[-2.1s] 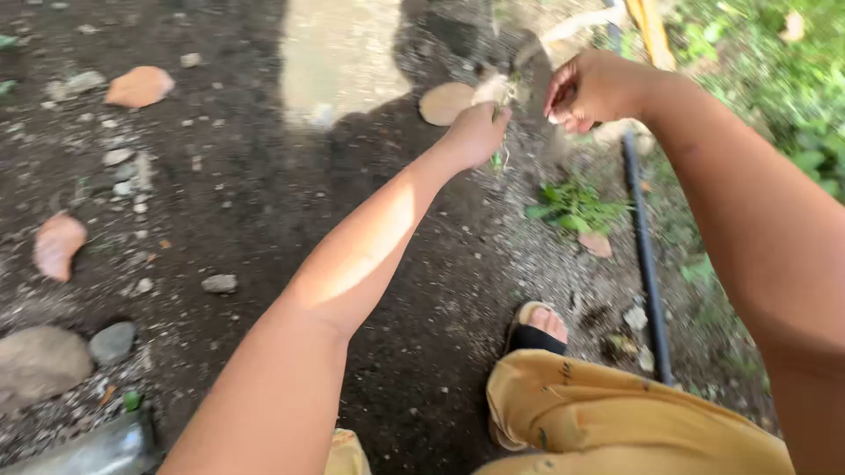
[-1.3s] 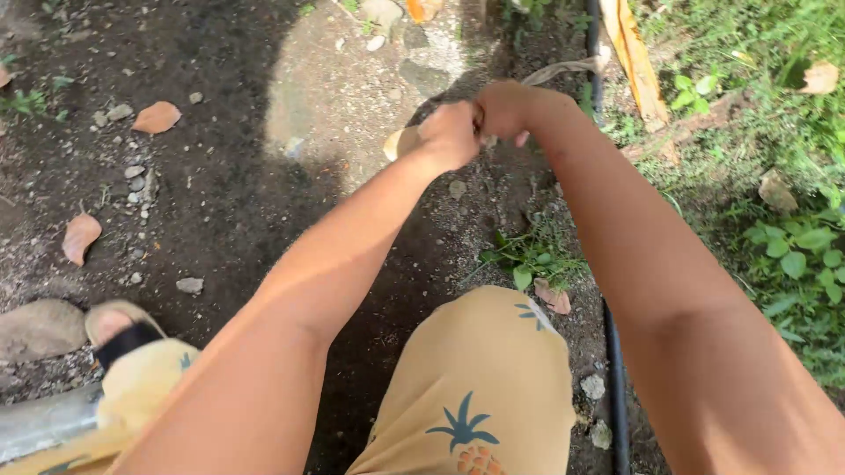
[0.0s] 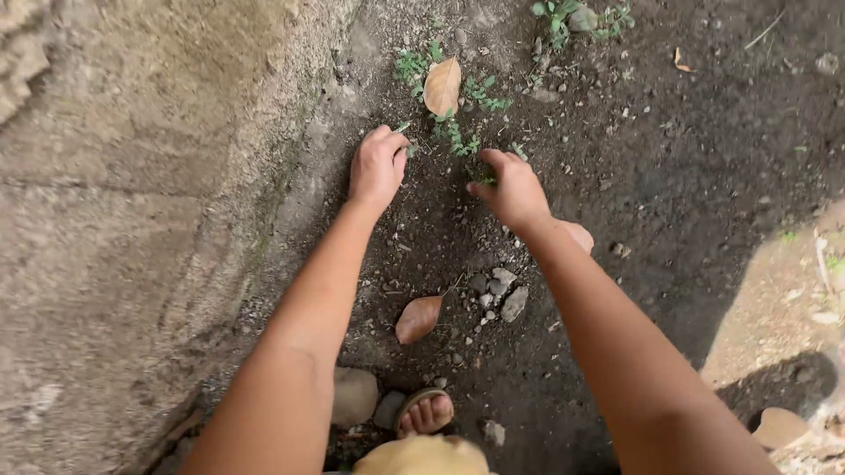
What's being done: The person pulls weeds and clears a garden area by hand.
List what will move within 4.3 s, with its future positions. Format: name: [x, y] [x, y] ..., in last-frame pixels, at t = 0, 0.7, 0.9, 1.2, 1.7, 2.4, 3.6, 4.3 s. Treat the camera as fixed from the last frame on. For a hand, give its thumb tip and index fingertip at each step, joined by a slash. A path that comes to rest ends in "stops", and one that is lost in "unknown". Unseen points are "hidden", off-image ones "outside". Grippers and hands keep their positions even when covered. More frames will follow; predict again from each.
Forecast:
bunch of green weeds: [483, 172] [522, 153] [495, 183] [491, 198] [487, 151] [528, 121] [518, 163] [504, 162]
tuft of small-leaved weeds: [413, 66] [413, 66] [413, 66] [413, 66] [453, 55] [435, 17] [414, 6] [426, 60]
tan oval dry leaf: [442, 87] [442, 87] [449, 95] [478, 89] [478, 89] [478, 89] [478, 89] [446, 69]
left hand: [404, 150]/[405, 147] [448, 146]/[444, 130] [448, 125]/[444, 128] [420, 81]/[420, 92] [427, 83]/[425, 90] [431, 74]/[426, 80] [415, 58]/[401, 35] [426, 110]/[415, 97]
right hand: [471, 188]/[482, 156] [512, 153]/[511, 149] [500, 184]/[499, 185] [510, 205]/[506, 206] [502, 132]/[485, 98] [545, 118]/[541, 120] [532, 154]/[526, 147] [512, 163]/[514, 161]

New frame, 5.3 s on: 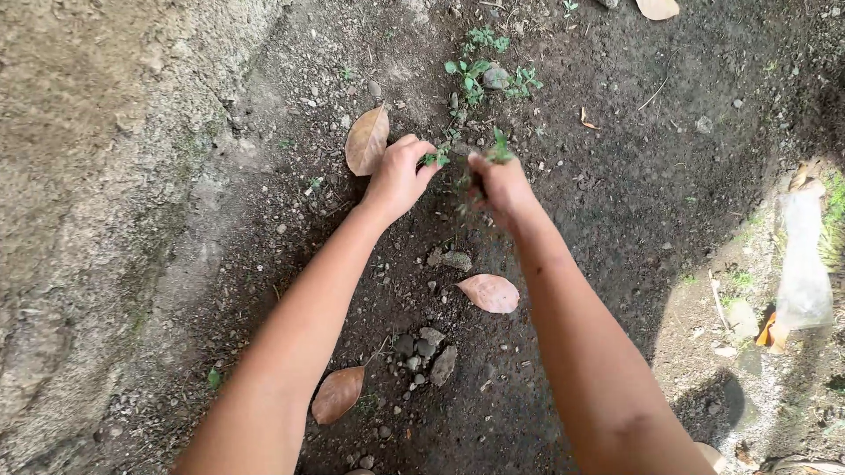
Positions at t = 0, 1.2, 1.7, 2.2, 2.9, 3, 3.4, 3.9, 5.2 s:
bunch of green weeds: [494, 153] [496, 111] [510, 102] [491, 87] [516, 196] [555, 235] [725, 352] outside outside
tuft of small-leaved weeds: [437, 157] [487, 178] [482, 179] [480, 180] [482, 178] [479, 190] [537, 248] outside hidden
left hand: [437, 166]/[432, 158] [470, 189]/[481, 174] [469, 189]/[477, 174] [465, 189]/[472, 176] [471, 188]/[475, 173] [470, 198]/[474, 183] [541, 255]/[532, 255] outside outside
right hand: [474, 156]/[472, 168] [518, 88]/[513, 83] [523, 97]/[514, 79] [498, 74]/[501, 72] [533, 196]/[526, 175] [551, 233]/[555, 223] [722, 333]/[727, 345] outside outside

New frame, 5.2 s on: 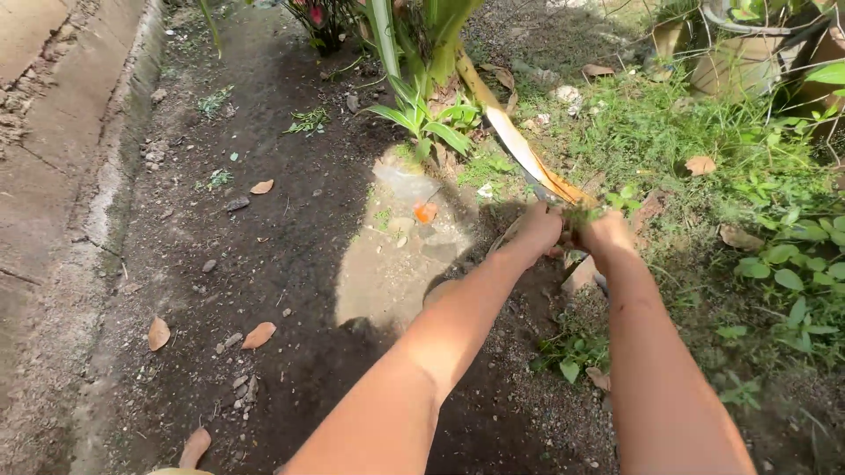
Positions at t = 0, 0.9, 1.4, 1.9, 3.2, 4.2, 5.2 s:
pile of pulled weeds: [570, 354] [570, 354] [570, 354] [570, 354] [547, 303] hidden hidden
bunch of green weeds: [581, 219] [635, 301] [642, 311] [638, 310] hidden hidden hidden
left hand: [556, 210]/[549, 205] [630, 289]/[615, 298] [644, 289]/[634, 301] [630, 299]/[635, 297] [541, 283]/[510, 275] [606, 304]/[617, 314] outside
right hand: [575, 219]/[572, 227] [622, 303]/[627, 312] [636, 311]/[638, 316] [629, 311]/[636, 320] [566, 310]/[572, 308] [616, 320]/[603, 319] outside

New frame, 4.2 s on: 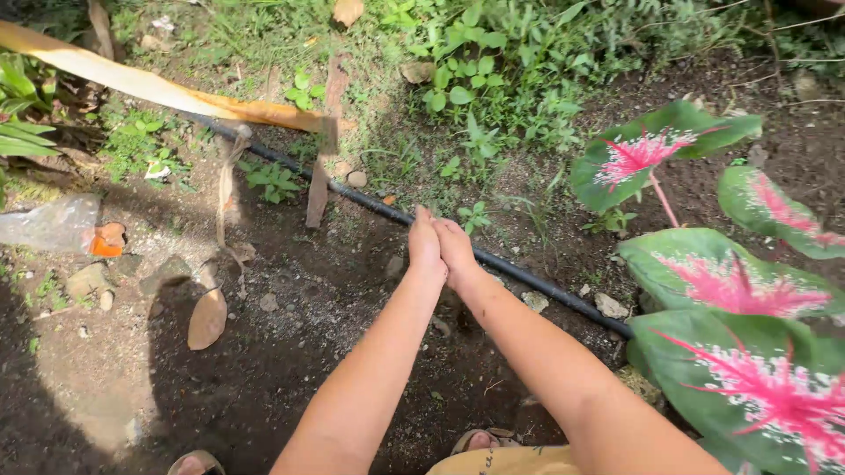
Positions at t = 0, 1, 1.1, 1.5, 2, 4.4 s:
pile of pulled weeds: hidden hidden hidden outside [830, 106] hidden
left hand: [417, 207]/[433, 205] outside outside outside outside [682, 138]/[660, 147]
right hand: [433, 219]/[423, 222] outside outside outside [842, 57]/[823, 63] unknown

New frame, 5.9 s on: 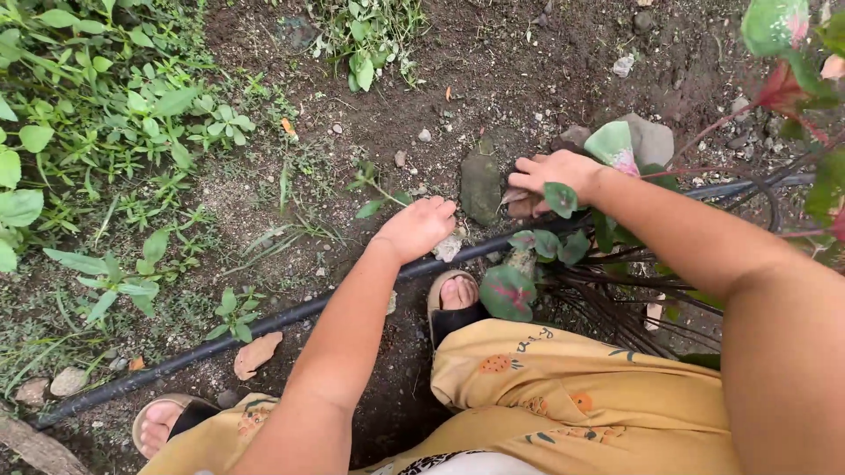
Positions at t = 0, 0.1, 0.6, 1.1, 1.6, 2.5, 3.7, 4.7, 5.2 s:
narrow pale dry leaf: [518, 195] [513, 182] [428, 90] stops
brown oval dry leaf: [524, 208] [524, 208] [524, 208] [533, 184] [376, 48] stops
thin leafy weed stem: [376, 193] [380, 188] [368, 194] [363, 187] [346, 106] [325, 131] [325, 131] hidden hidden
left hand: [439, 234]/[444, 227] [440, 228]/[438, 224] [449, 233]/[441, 198] [410, 199]/[412, 194] [380, 169]/[374, 144] [341, 273]/[329, 258] [352, 274]/[345, 283] [325, 146]/[312, 114] [297, 206]/[295, 206]
right hand: [532, 209]/[519, 184] [528, 192]/[518, 175] [488, 153]/[500, 139] [537, 181]/[542, 176] [474, 176]/[499, 151] [328, 216]/[337, 205] [354, 291]/[377, 299] [456, 32]/[476, 7] [350, 107]/[330, 101]

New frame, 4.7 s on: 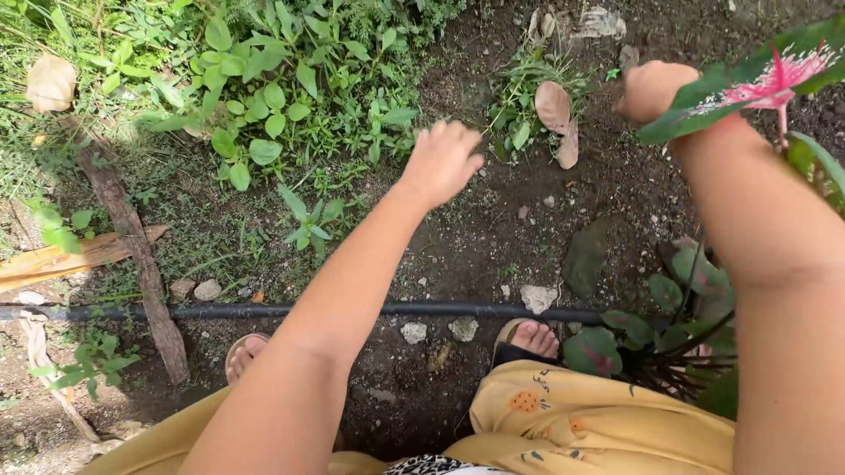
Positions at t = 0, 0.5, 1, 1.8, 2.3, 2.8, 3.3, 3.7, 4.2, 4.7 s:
small orange scrap: [439, 172] [439, 172] [439, 172] [522, 85] hidden hidden hidden hidden hidden hidden
left hand: [484, 164]/[481, 138] [435, 205]/[432, 205] [404, 193]/[396, 168] [431, 97]/[433, 96] [446, 165]/[453, 145] [450, 97]/[449, 94] [457, 178]/[447, 173] [470, 185]/[463, 149] [463, 161]/[461, 159] [472, 192]/[468, 188]
right hand: [611, 109]/[633, 94] [503, 142]/[487, 133] [455, 149]/[446, 108] [516, 68]/[516, 61] [490, 156]/[488, 134] [495, 157]/[490, 152] [470, 158]/[472, 153] [556, 68]/[565, 56] [497, 202]/[498, 196] [549, 104]/[549, 84]

